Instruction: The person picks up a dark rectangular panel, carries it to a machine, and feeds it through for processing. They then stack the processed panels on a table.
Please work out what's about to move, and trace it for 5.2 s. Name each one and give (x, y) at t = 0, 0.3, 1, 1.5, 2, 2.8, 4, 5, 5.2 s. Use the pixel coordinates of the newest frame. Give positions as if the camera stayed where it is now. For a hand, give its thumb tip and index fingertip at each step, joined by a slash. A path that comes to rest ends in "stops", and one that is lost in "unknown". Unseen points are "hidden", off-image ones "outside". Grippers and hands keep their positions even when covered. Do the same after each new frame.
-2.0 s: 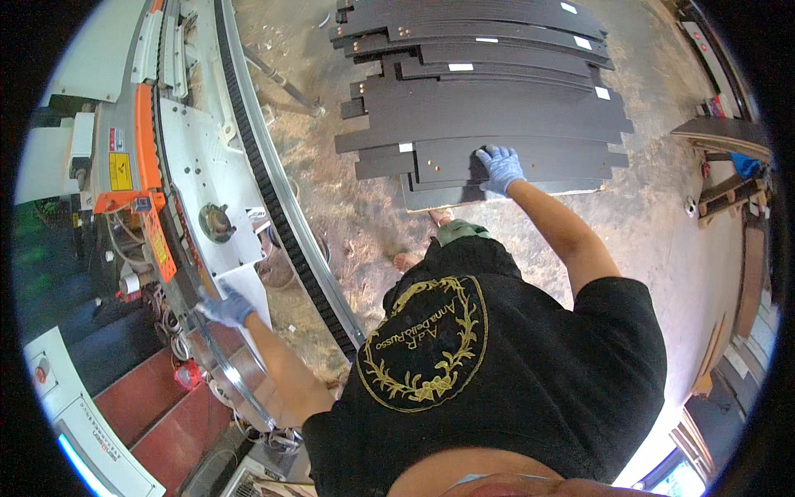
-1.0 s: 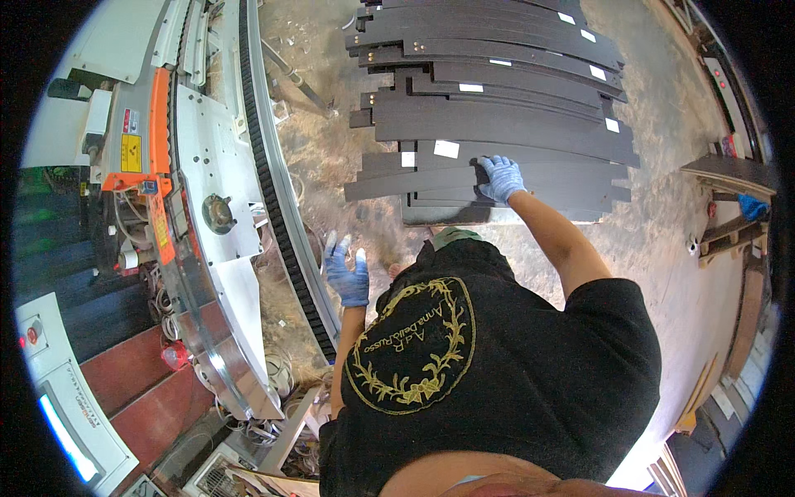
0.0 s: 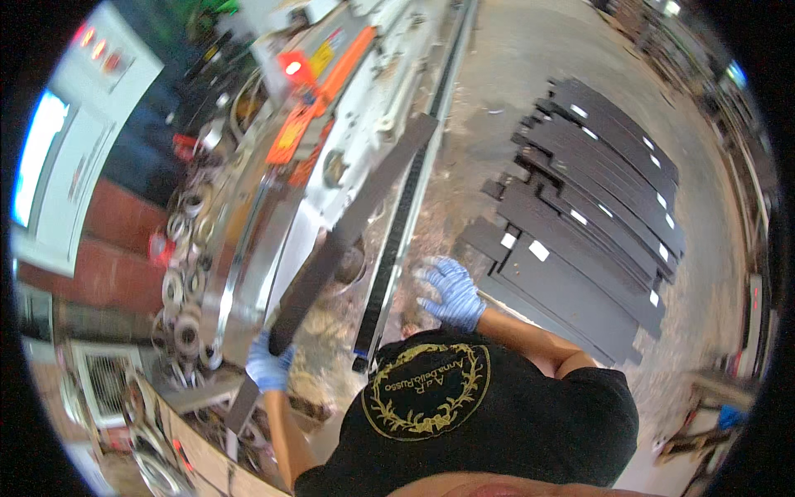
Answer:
long dark panel with drilled holes: (348, 230) (275, 245) (244, 270) (242, 280) (245, 268) (258, 221) hidden hidden hidden
short plain dark panel: hidden hidden hidden hidden hidden hidden (585, 246) (281, 235) (269, 238)
left hand: (296, 347)/(269, 328) (260, 355)/(234, 343) (235, 375)/(211, 374) (235, 389)/(213, 389) (232, 382)/(213, 386) (245, 329)/(220, 329) (431, 274)/(414, 253) (259, 330)/(240, 315) (252, 326)/(236, 312)
right hand: (420, 303)/(416, 272) (400, 314)/(394, 286) (299, 275)/(290, 242) (259, 268)/(257, 230) (264, 262)/(260, 225) (321, 225)/(316, 205) (556, 254)/(560, 227) (435, 305)/(437, 271) (430, 306)/(436, 275)

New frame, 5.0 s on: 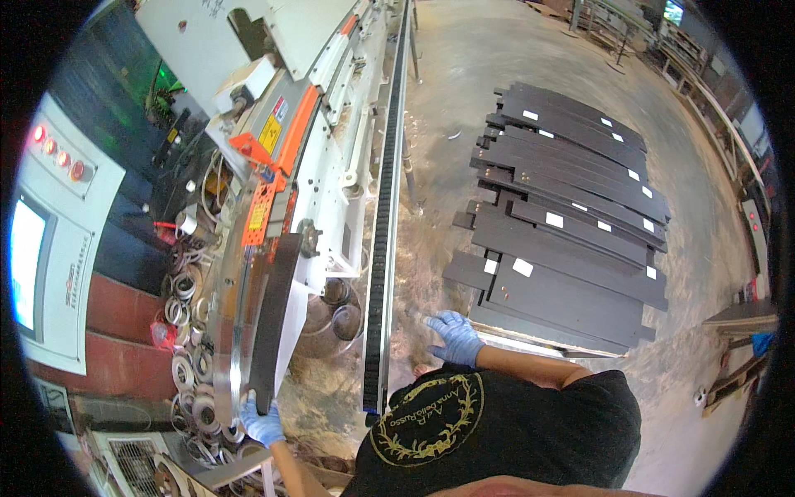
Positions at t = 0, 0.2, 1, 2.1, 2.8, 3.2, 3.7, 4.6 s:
short plain dark panel: (273, 313) (262, 317) (252, 293) (252, 280) (255, 272) (266, 240) hidden hidden
short dark panel with white label: (578, 227) (578, 227) (578, 227) (578, 227) (578, 227) (578, 227) (572, 238) (429, 307)
left hand: (273, 404)/(252, 394) (265, 402)/(247, 391) (255, 345)/(236, 342) (256, 334)/(236, 332) (254, 311)/(236, 311) (285, 286)/(263, 277) (395, 321)/(371, 307) (333, 369)/(309, 350)
right hand: (431, 350)/(426, 317) (427, 352)/(426, 321) (435, 347)/(436, 321) (436, 350)/(433, 326) (443, 346)/(445, 323) (517, 287)/(526, 265) (521, 236)/(521, 216) (440, 311)/(424, 288)

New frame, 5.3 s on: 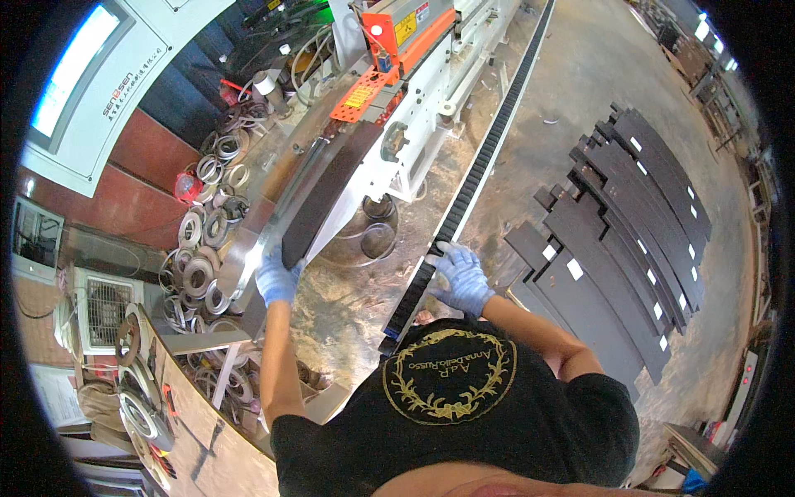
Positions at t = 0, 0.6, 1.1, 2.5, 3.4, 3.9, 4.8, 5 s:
short dark panel with white label: (325, 195) (307, 189) (309, 181) (370, 114) hidden hidden hidden hidden
dark panel with end label and holes: (647, 244) (647, 244) (647, 244) (647, 244) (603, 270) (504, 244) (293, 203) (290, 211)
left hand: (303, 263)/(277, 236) (278, 262)/(252, 251) (277, 252)/(252, 245) (338, 185)/(310, 167) (495, 271)/(484, 240) (398, 305)/(382, 272) (258, 283)/(237, 272) (258, 303)/(233, 292)
right hand: (432, 290)/(430, 258) (472, 305)/(480, 279) (462, 305)/(467, 280) (557, 282)/(570, 267) (581, 281)/(589, 253) (467, 278)/(462, 245) (409, 277)/(407, 246) (372, 258)/(369, 221)

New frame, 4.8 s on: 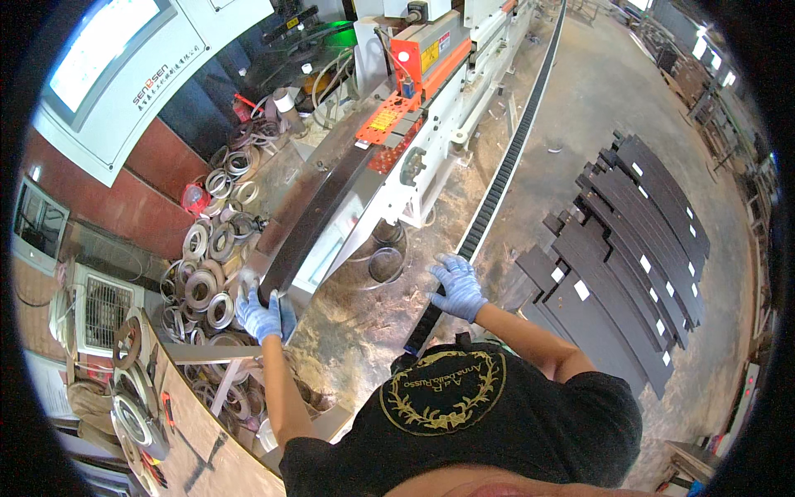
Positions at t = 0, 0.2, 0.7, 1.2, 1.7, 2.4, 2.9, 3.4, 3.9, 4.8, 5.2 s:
dark panel with end label and holes: (316, 219) (311, 226) (306, 223) (320, 206) (320, 206) (325, 200) (339, 185) hidden hidden hidden hidden
long narrow dark panel with white label: (642, 261) (642, 261) (642, 261) (642, 261) (642, 261) (642, 261) (642, 261) (642, 262) (635, 277) (465, 243) (328, 250)
left hand: (273, 296)/(252, 284) (271, 316)/(246, 304) (272, 316)/(249, 305) (277, 305)/(252, 296) (278, 303)/(252, 295) (290, 279)/(264, 274) (288, 266)/(267, 257) (385, 280)/(356, 257) (438, 283)/(415, 266) (365, 363)/(342, 344) (286, 362)/(265, 352)
right hand: (429, 295)/(427, 265) (392, 276)/(390, 240) (325, 237)/(334, 198) (332, 230)/(339, 192) (334, 229)/(341, 190) (344, 209)/(352, 172) (516, 256)/(520, 245) (615, 262)/(628, 249) (615, 281)/(624, 266) (453, 307)/(443, 285) (398, 306)/(383, 279)

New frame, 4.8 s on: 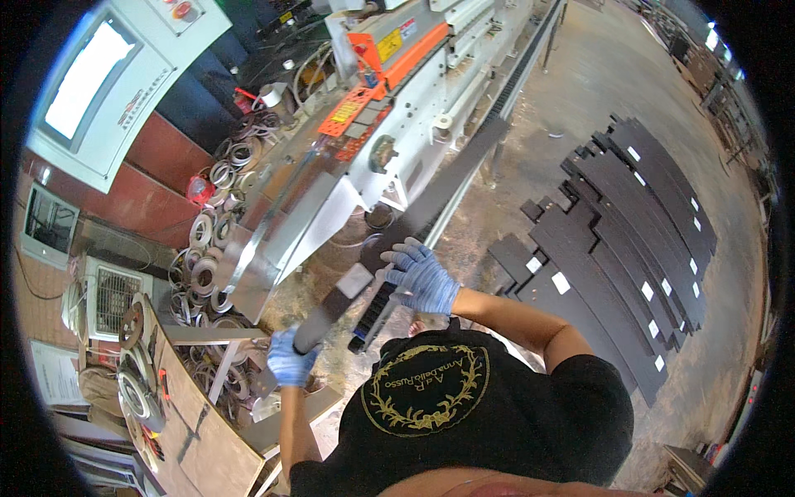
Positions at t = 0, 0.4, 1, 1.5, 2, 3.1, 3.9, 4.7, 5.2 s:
long narrow dark panel with white label: (401, 232) (291, 241) (268, 224) (265, 225) (266, 220) (269, 216) (308, 164) hidden hidden
left hand: (321, 346)/(300, 328) (258, 344)/(241, 334) (239, 324)/(218, 314) (226, 336)/(210, 335) (228, 332)/(211, 332) (230, 328)/(215, 329) (270, 281)/(249, 267) (607, 434)/(622, 424) (670, 419)/(676, 410)
right hand: (397, 296)/(386, 274) (353, 293)/(340, 267) (294, 229)/(299, 195) (295, 225)/(298, 192) (300, 219)/(301, 186) (302, 214)/(305, 180) (355, 250)/(356, 222) (581, 477)/(582, 472) (581, 491)/(575, 495)

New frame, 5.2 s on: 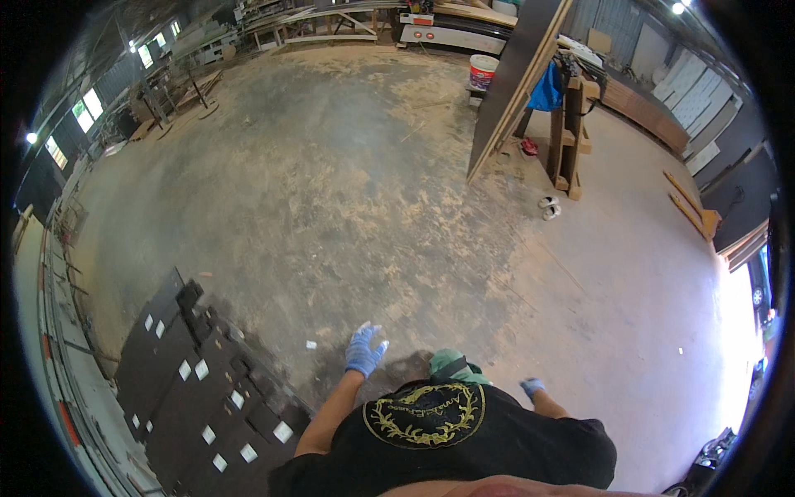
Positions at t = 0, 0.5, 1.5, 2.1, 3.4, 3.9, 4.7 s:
left hand: (387, 343)/(378, 327) (310, 289)/(313, 295) (237, 259)/(240, 266) (156, 214)/(157, 218) (130, 221)/(131, 224) (108, 204)/(108, 207) (100, 202)/(100, 204)
right hand: (518, 384)/(525, 383) (397, 208)/(401, 208) (243, 160)/(246, 159) (221, 178)/(226, 178) (130, 184)/(132, 184) (141, 179)/(144, 178) (125, 180)/(127, 180)

